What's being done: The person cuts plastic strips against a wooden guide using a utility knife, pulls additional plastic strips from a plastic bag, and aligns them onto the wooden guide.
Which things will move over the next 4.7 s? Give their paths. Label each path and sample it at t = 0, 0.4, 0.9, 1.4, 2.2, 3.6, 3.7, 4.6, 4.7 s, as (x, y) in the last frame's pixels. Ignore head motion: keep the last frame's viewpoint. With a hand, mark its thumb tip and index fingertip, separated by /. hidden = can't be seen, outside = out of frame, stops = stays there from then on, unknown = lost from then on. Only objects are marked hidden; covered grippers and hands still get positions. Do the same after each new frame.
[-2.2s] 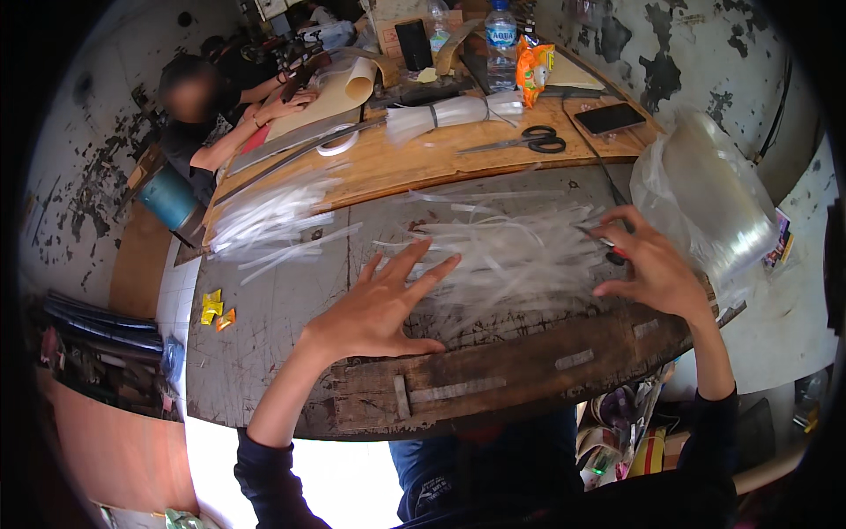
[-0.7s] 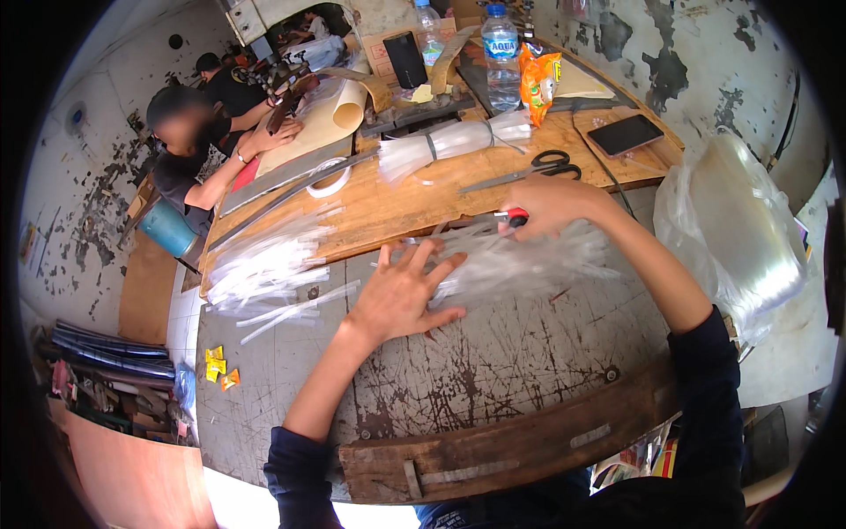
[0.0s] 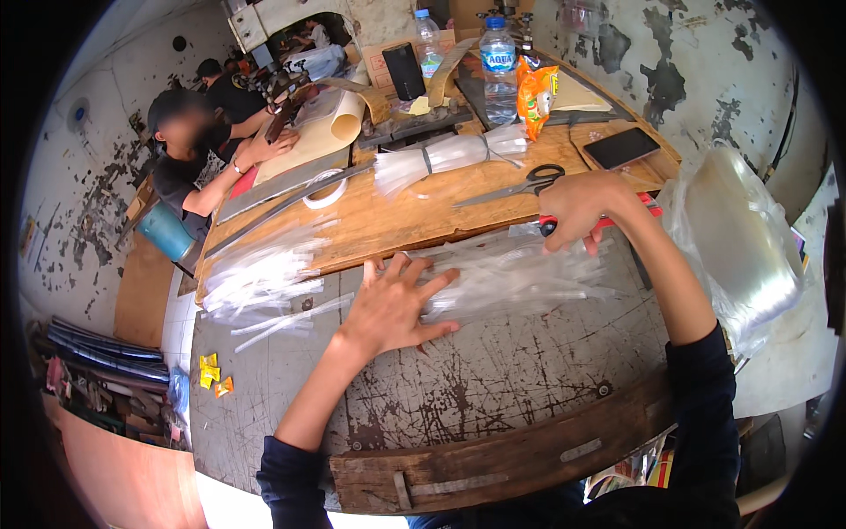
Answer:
red utility knife: (592, 221) (534, 218) (585, 209) (557, 218) (549, 222) (639, 371) stops
pile of cut plastic strips: (509, 275) (512, 274) (511, 275) (506, 276) (516, 275) (504, 296) stops
long clear plastic strip: hidden hidden hidden hidden hidden hidden (744, 325) (805, 202) (789, 158)
left hand: (454, 328)/(445, 273) (453, 321)/(437, 264) (450, 318)/(444, 256) (434, 321)/(426, 255) (454, 313)/(446, 257) (321, 465)/(310, 441) stops
right hand: (549, 251)/(567, 239) (536, 239)/(549, 229) (582, 235)/(592, 224) (553, 237)/(562, 231) (555, 243)/(544, 236) (750, 333)/(757, 325) (742, 326)/(755, 319) (810, 163)/(809, 173) unknown

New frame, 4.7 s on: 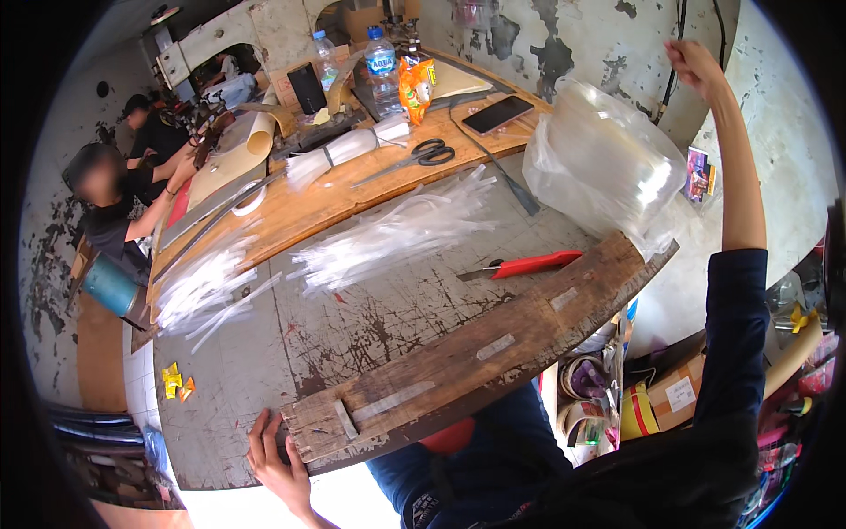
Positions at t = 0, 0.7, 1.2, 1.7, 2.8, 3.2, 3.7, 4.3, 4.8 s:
long clear plastic strip: (668, 79) (511, 358) (538, 366) (565, 380) (407, 252) (488, 323) (545, 371) (593, 379) (408, 302)
left hand: (285, 435)/(276, 419) (302, 450)/(271, 423) outside outside outside (294, 501)/(282, 480) outside/(421, 492) (456, 503)/(452, 495) (259, 528)/(262, 515)
right hand: (678, 39)/(676, 49) (341, 509)/(331, 491) (531, 455)/(518, 441) (671, 256)/(636, 243) (545, 6)/(529, 12) (360, 430)/(351, 425) (553, 463)/(529, 456) (715, 132)/(696, 127) (463, 24)/(446, 30)

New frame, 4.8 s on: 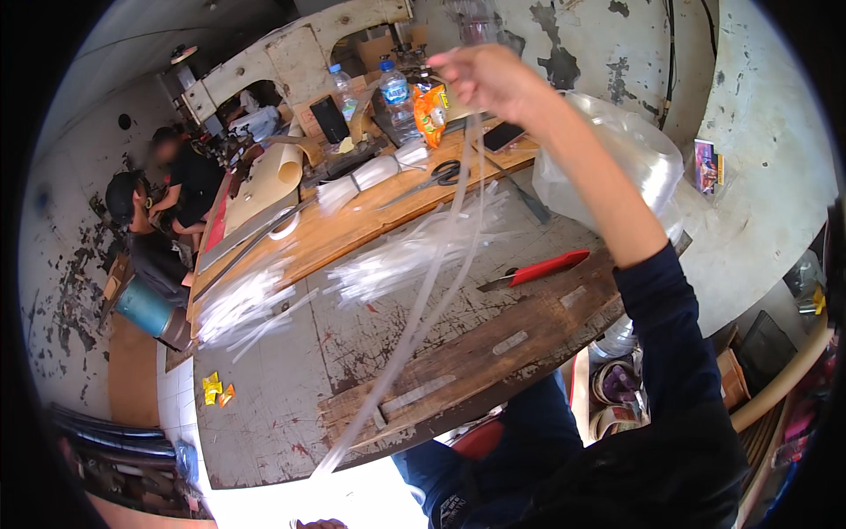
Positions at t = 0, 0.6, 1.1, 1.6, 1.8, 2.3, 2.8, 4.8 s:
long clear plastic strip: (420, 304) (527, 386) (596, 414) (518, 333) (499, 346) (542, 408) (546, 418) (684, 401)
left hand: (285, 525)/(289, 513) (401, 505)/(414, 494) (435, 516)/(446, 510) (363, 507)/(380, 502) (353, 508)/(372, 503) (462, 495)/(461, 493) (513, 488)/(515, 489) (536, 483)/(530, 481)
right hand: (449, 60)/(436, 67) outside (701, 223)/(688, 208) (593, 36)/(572, 36) (413, 157)/(387, 168) outside/(397, 525) outside unknown

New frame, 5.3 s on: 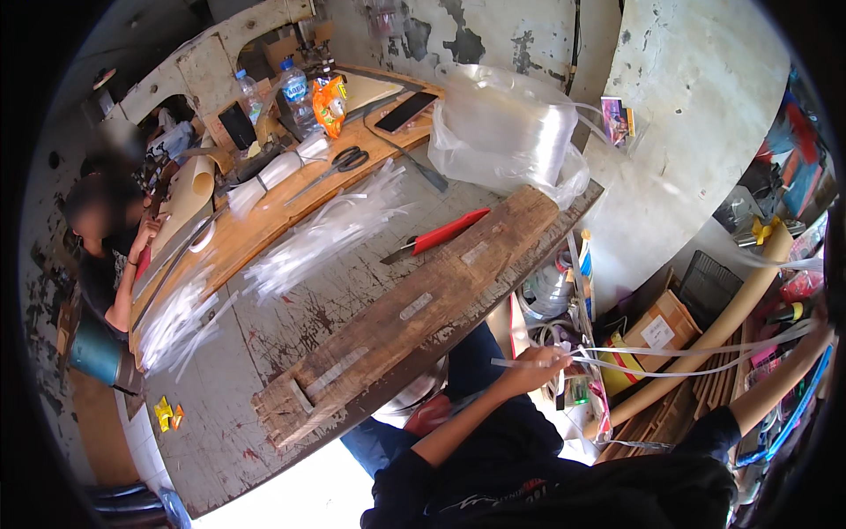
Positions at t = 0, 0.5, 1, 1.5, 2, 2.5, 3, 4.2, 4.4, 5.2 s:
long clear plastic strip: (674, 360) (598, 328) (491, 413) (418, 431) (428, 385) (468, 335) (436, 304) (483, 219) stops
left hand: (563, 360)/(560, 357) (510, 352)/(504, 340) (444, 353)/(483, 362) (250, 477)/(280, 480) (240, 506)/(254, 510) (396, 306)/(440, 312) (471, 242)/(487, 227) (491, 185)/(506, 179) (506, 187)/(512, 180) (511, 195)/(518, 187)
right hand: (816, 272)/(816, 261) (679, 271)/(679, 281) (497, 411)/(477, 374) (486, 408)/(483, 407) (521, 352)/(504, 330) (474, 359)/(460, 342) (582, 165)/(582, 161) (547, 174)/(543, 171) (548, 181)/(543, 177) (549, 180)/(550, 178)

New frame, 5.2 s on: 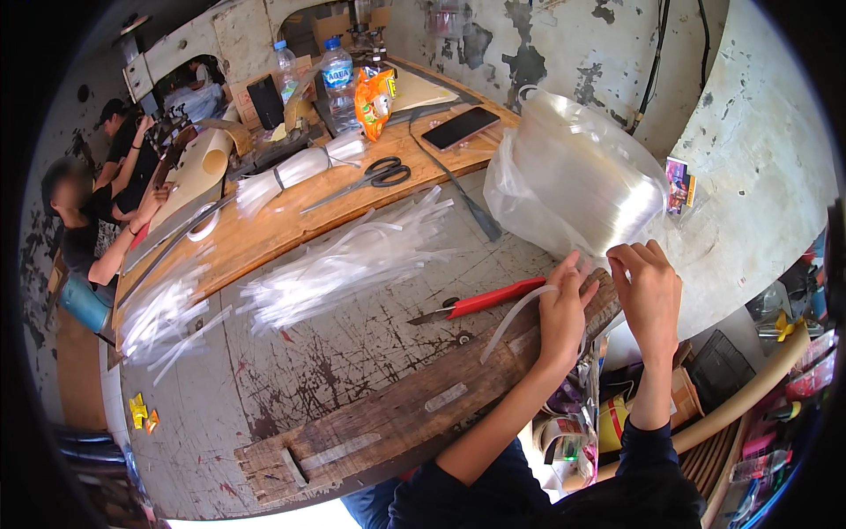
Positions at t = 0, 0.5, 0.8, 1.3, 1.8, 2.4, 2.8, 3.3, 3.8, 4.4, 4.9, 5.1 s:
long clear plastic strip: (535, 292) (535, 293) (534, 292) (528, 317) (551, 271) (546, 405) (517, 452) (455, 462) (414, 505) (317, 452) (326, 459) (333, 457)
left hand: (570, 268)/(575, 255) (570, 266)/(572, 252) (569, 265)/(569, 250) (568, 295)/(563, 277) (567, 311)/(562, 285) (546, 428)/(550, 393) (432, 520)/(442, 496) outside/(440, 486) outside/(440, 491) (286, 525)/(273, 483) (292, 516)/(287, 486) (316, 518)/(311, 490)
right hand: (616, 262)/(617, 260) (612, 262)/(607, 253) (586, 259)/(586, 249) (600, 266)/(593, 248) (589, 260)/(583, 246) (559, 352)/(553, 340) (512, 525)/(503, 516) outside/(429, 520) (458, 519)/(448, 507) (335, 442)/(334, 433) (347, 456)/(343, 444) (356, 454)/(345, 444)

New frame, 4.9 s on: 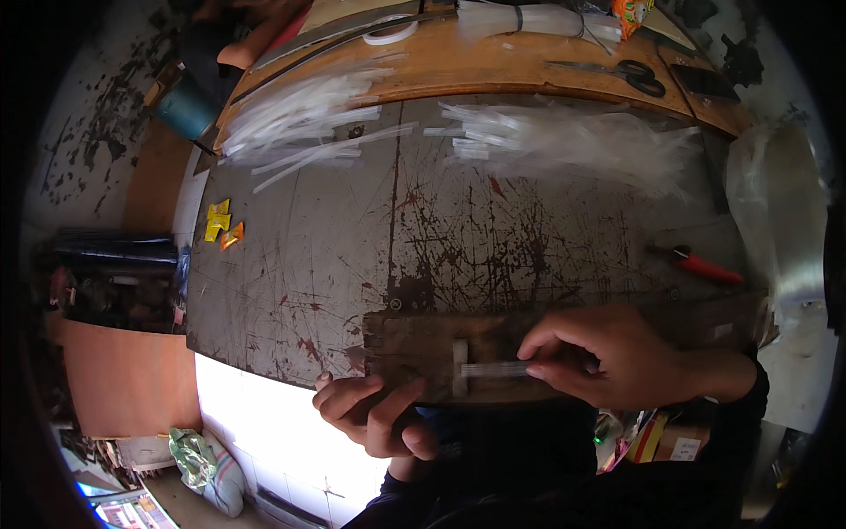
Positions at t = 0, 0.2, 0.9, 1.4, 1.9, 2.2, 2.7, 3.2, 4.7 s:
left hand: (410, 428)/(413, 380) (437, 436)/(440, 392) (454, 432)/(454, 390) (450, 431)/(452, 392) (441, 430)/(444, 390) (439, 428)/(443, 391) (437, 426)/(440, 390) (440, 425)/(443, 392) (486, 434)/(477, 399)
right hand: (535, 376)/(537, 359) (540, 375)/(533, 358) (547, 367)/(534, 354) (534, 383)/(531, 360) (524, 390)/(535, 370) (537, 378)/(539, 362) (544, 363)/(533, 349) (525, 380)/(526, 368) (517, 381)/(522, 364)

